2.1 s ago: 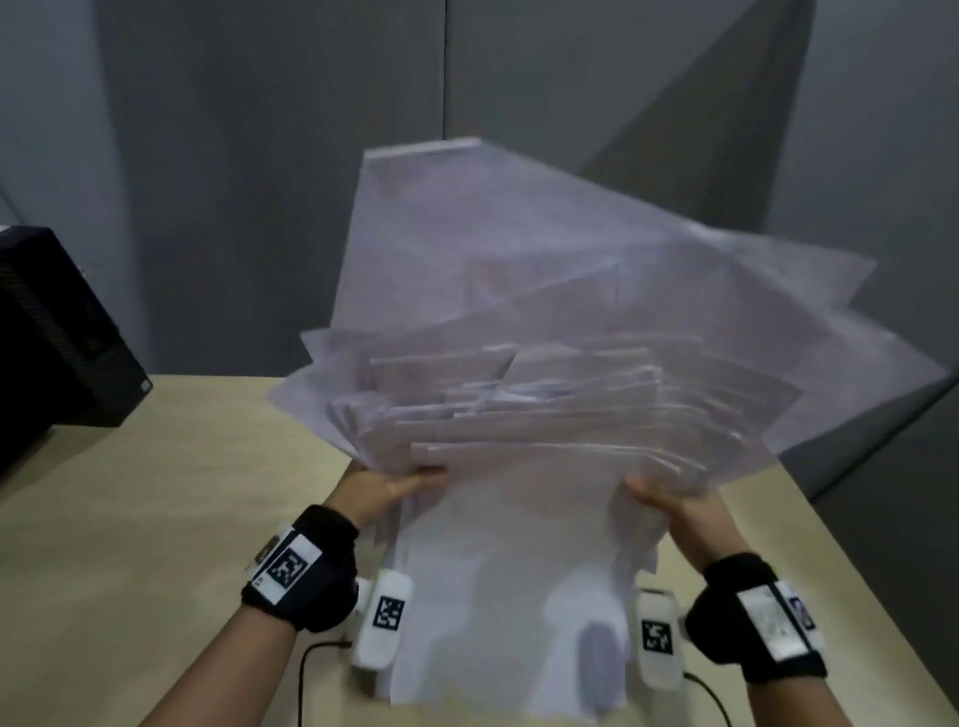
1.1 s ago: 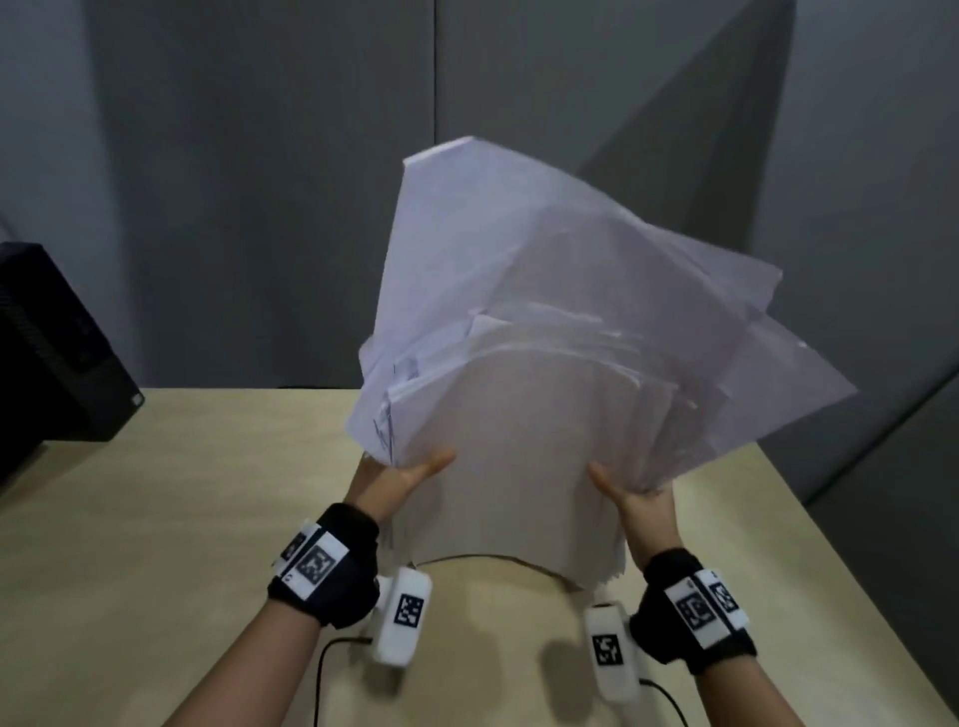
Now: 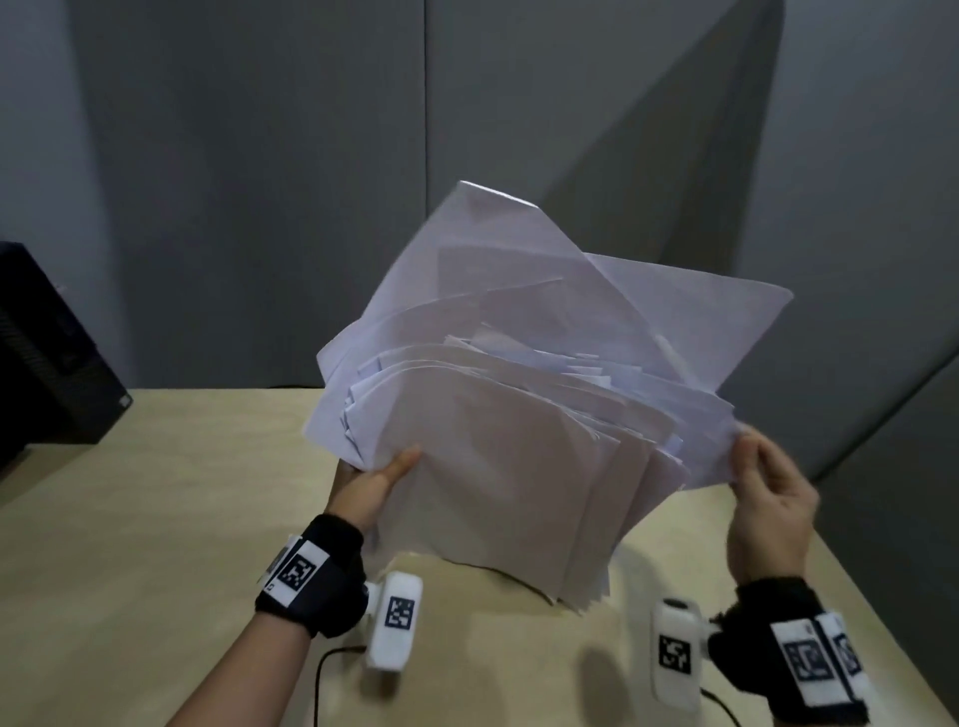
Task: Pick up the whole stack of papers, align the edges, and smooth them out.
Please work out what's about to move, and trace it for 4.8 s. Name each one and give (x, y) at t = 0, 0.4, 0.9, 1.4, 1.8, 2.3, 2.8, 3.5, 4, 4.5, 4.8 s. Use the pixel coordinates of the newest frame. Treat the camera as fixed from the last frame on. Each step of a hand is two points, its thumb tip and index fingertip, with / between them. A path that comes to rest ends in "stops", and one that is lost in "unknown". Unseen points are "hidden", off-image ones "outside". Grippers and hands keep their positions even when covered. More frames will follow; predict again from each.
stack of white papers: (517, 412) (513, 427) (498, 436) (506, 426) (513, 400) (521, 435) (533, 375) (518, 442) (528, 439) stops
left hand: (422, 446)/(394, 424) (420, 444)/(394, 417) (420, 441)/(383, 421) (420, 458)/(399, 434) (438, 434)/(427, 431) (427, 510)/(420, 444) (440, 409)/(405, 354) (444, 463)/(409, 418) (445, 454)/(425, 402) (445, 439)/(429, 402) (444, 418)/(431, 394)
right hand: (757, 440)/(732, 421) (637, 505)/(643, 492) (610, 517)/(604, 497) (583, 464)/(664, 361) (576, 438)/(592, 424) (579, 478)/(608, 428) (607, 437)/(630, 406) (589, 465)/(615, 428) (613, 424)/(621, 410) (656, 377)/(639, 406) (676, 385)/(640, 390)

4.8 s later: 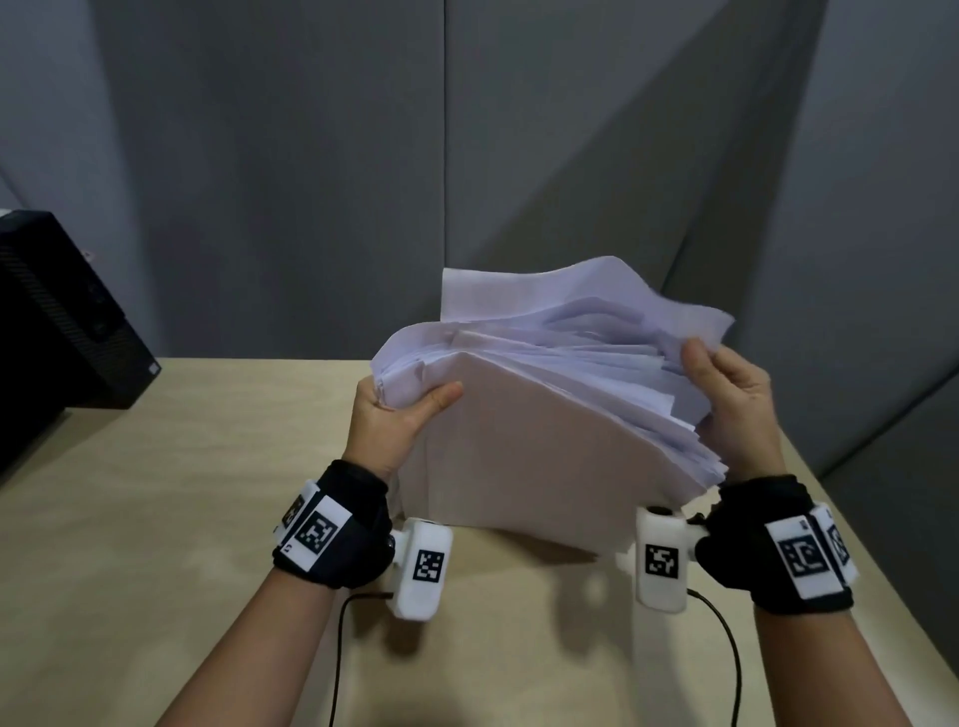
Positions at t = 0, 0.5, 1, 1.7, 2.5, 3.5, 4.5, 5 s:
stack of white papers: (547, 412) (530, 401) (588, 361) (553, 442) (544, 445) (549, 458) (526, 462) (507, 478)
left hand: (459, 386)/(447, 361) (455, 365)/(438, 356) (482, 359)/(468, 336) (485, 445)/(453, 392) (473, 434)/(453, 415) (381, 481)/(311, 382) (426, 465)/(401, 435) (398, 470)/(352, 406)
right hand: (699, 352)/(661, 359) (598, 545)/(627, 411) (672, 385)/(710, 375) (605, 461)/(635, 411) (601, 473)/(636, 424) (676, 444)/(697, 432) (615, 480)/(639, 463) (611, 484)/(624, 462)

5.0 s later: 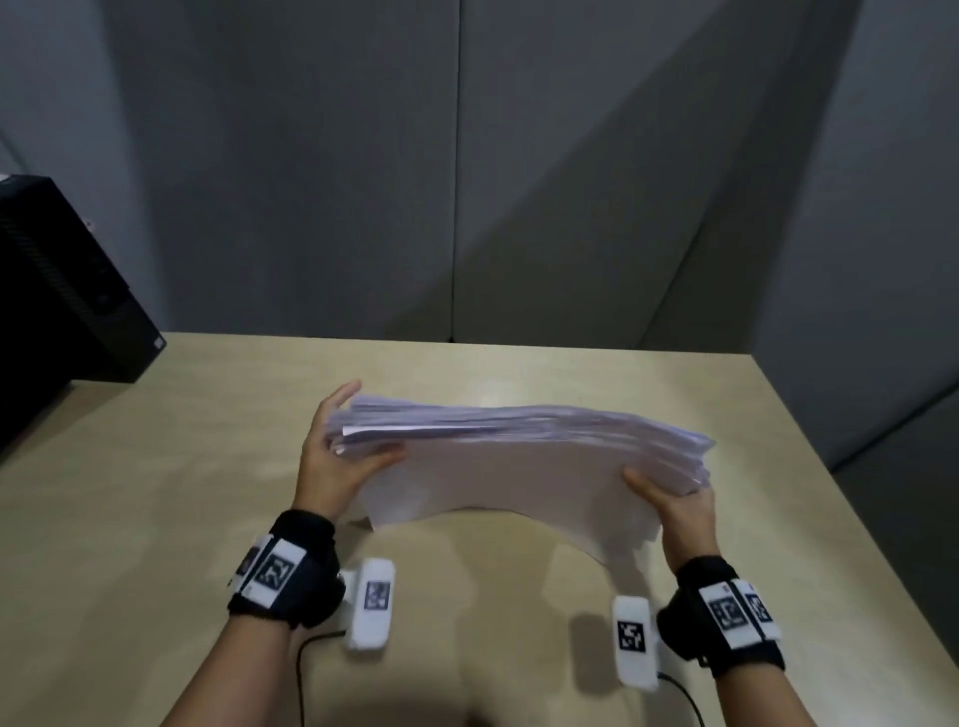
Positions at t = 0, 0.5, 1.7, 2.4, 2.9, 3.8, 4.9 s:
stack of white papers: (517, 465) (516, 436) (509, 481) (517, 435) (521, 433) (497, 480) (512, 452)
left hand: (406, 453)/(360, 387) (403, 442)/(349, 384) (394, 476)/(381, 445) (388, 420)/(369, 408) (402, 434)/(387, 416) (334, 423)/(338, 437) (396, 462)/(387, 446)
right hand: (623, 474)/(637, 452) (626, 460)/(649, 428) (662, 414)/(694, 420) (693, 451)/(680, 425) (633, 459)/(644, 460) (597, 480)/(612, 445) (605, 474)/(620, 444)

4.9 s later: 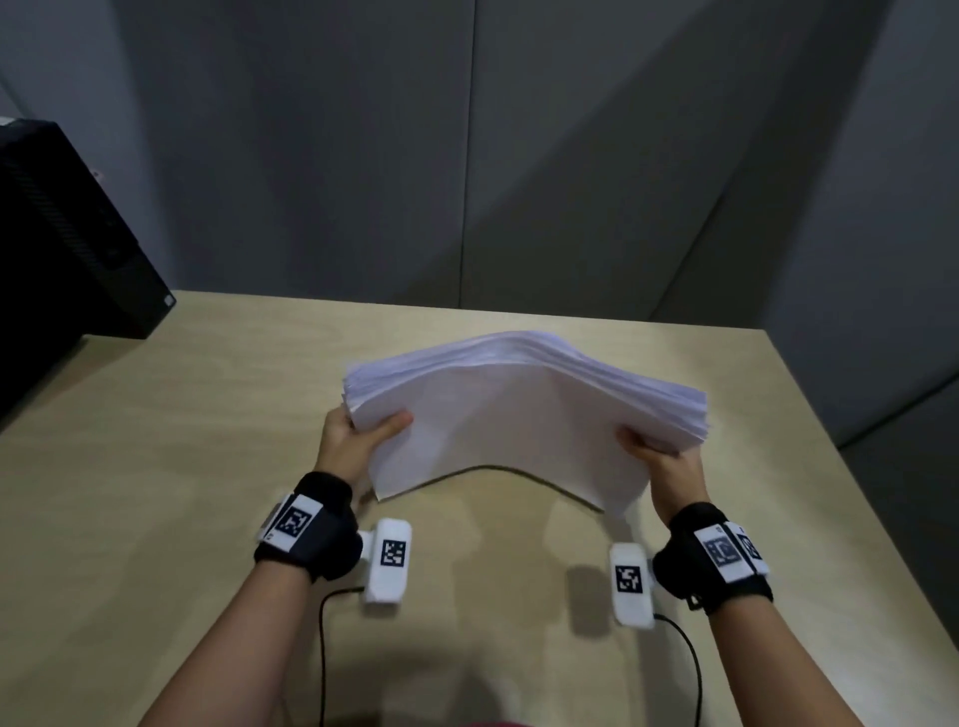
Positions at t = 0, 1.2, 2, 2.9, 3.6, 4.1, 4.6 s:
stack of white papers: (521, 415) (518, 446) (518, 433) (523, 429) (528, 417) (525, 434) (517, 429)
left hand: (406, 421)/(398, 405) (424, 440)/(395, 394) (421, 434)/(404, 407) (415, 422)/(405, 407) (411, 409)/(388, 372) (424, 438)/(405, 390) (427, 433)/(425, 406)
right hand: (614, 440)/(630, 410) (622, 447)/(641, 418) (706, 389)/(665, 389) (678, 393)/(672, 405) (636, 431)/(662, 395) (627, 452)/(644, 414) (517, 446)/(550, 331)

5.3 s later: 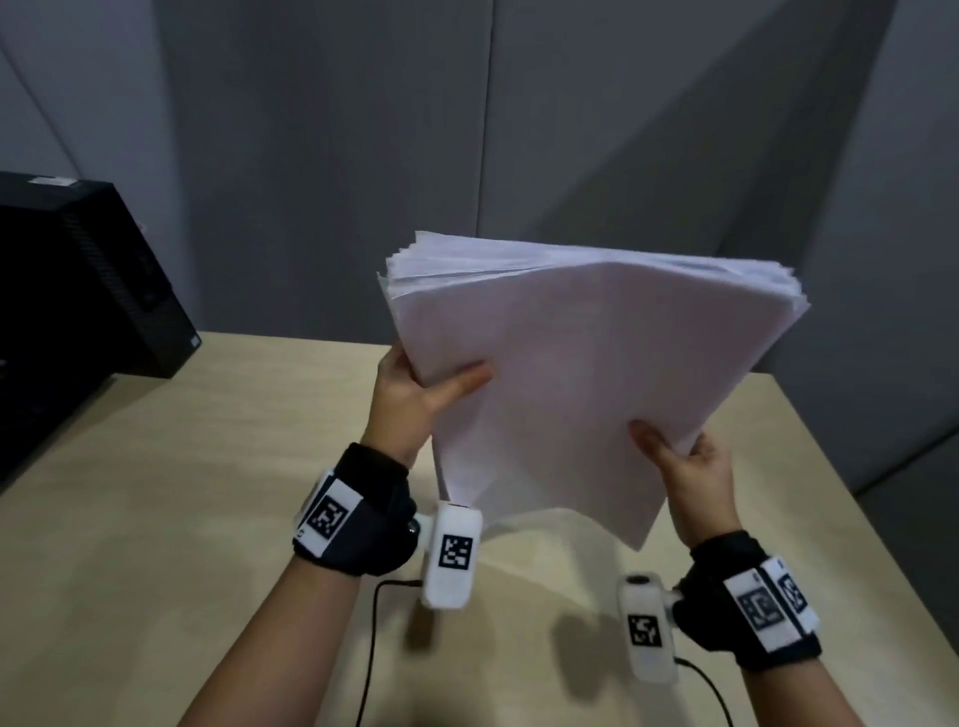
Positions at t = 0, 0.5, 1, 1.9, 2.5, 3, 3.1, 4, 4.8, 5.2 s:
stack of white papers: (569, 375) (552, 424) (562, 446) (567, 444) (567, 433) (557, 439) (556, 438) (537, 454) (545, 448) (576, 415)
left hand: (492, 383)/(455, 336) (496, 383)/(480, 352) (490, 417)/(444, 347) (490, 385)/(473, 341) (496, 354)/(439, 289) (487, 383)/(470, 355) (474, 366)/(475, 374) (490, 400)/(432, 305) (500, 445)/(490, 427) (422, 421)/(386, 401)
right hand: (623, 425)/(639, 418) (609, 404)/(628, 384) (622, 448)/(641, 410) (637, 429)/(650, 404) (642, 402)/(665, 383) (637, 429)/(644, 394) (637, 417)/(637, 400) (595, 418)/(625, 368) (558, 385)/(565, 370) (690, 414)/(695, 421)

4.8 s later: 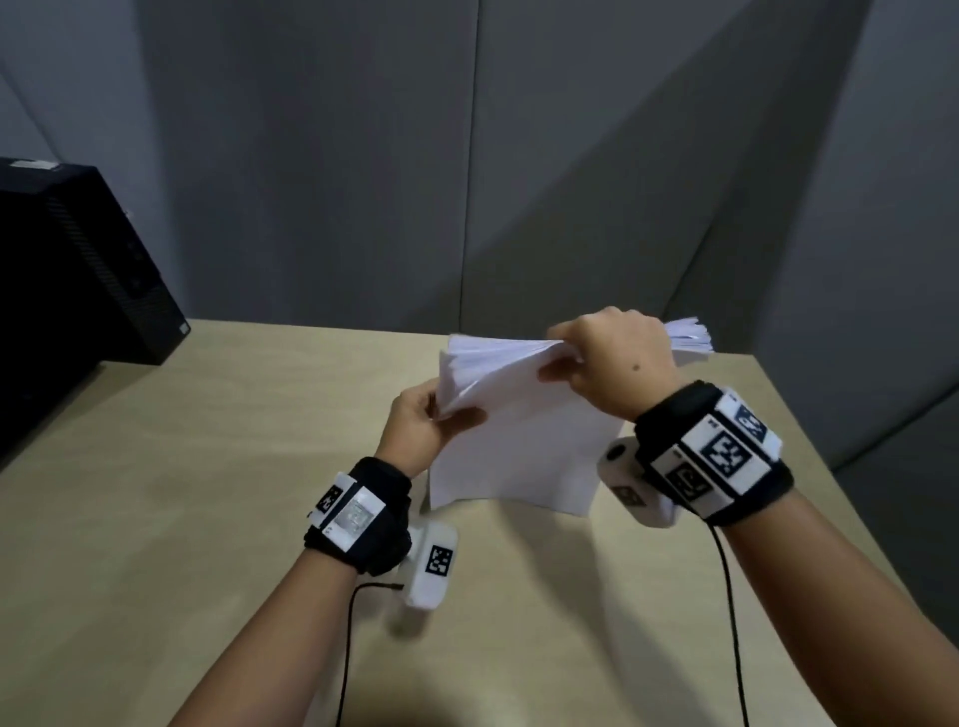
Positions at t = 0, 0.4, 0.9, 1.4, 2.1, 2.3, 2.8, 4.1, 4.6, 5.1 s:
stack of white papers: (532, 420) (562, 387) (527, 455) (524, 441) (522, 449) (528, 448) (523, 444) (522, 436) (529, 446) (527, 443)
left hand: (490, 419)/(479, 401) (413, 396)/(377, 376) (426, 445)/(420, 421) (426, 432)/(407, 399) (426, 438)/(422, 420) (434, 428)/(433, 416) (439, 404)/(410, 389) (421, 422)/(401, 383) (428, 430)/(422, 408) (440, 416)/(434, 386)
right hand: (545, 358)/(551, 344) (671, 385)/(674, 390) (622, 452)/(634, 443) (631, 445)/(636, 432) (669, 403)/(657, 402) (619, 450)/(638, 419) (622, 448)/(626, 428) (625, 441)/(634, 421) (602, 458)/(628, 424) (543, 420)/(542, 342)

